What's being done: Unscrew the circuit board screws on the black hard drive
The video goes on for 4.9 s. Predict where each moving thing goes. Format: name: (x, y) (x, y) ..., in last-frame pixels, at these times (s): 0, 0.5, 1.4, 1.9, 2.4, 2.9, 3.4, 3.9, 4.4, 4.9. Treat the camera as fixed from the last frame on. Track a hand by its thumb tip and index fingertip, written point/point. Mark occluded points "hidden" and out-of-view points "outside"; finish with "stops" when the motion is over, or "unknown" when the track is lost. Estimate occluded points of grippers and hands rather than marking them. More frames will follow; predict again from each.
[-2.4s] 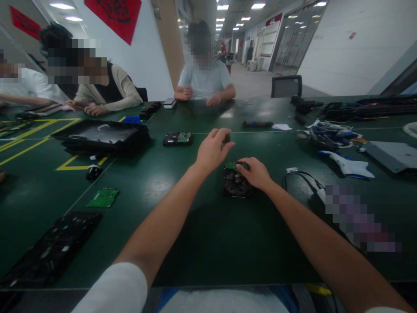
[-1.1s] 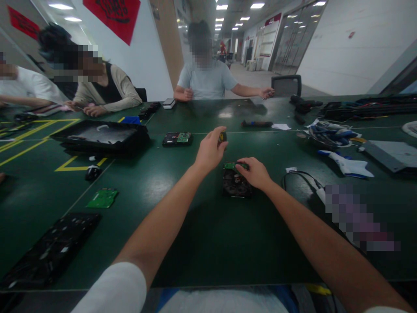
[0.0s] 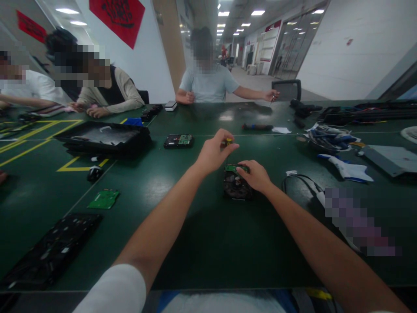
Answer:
left hand: (237, 145)/(234, 140) (226, 138)/(231, 138) (233, 140)/(233, 143) (233, 138)/(230, 143) (232, 138)/(228, 142) (227, 137)/(225, 137) (231, 138)/(229, 142) (234, 138)/(233, 145) stops

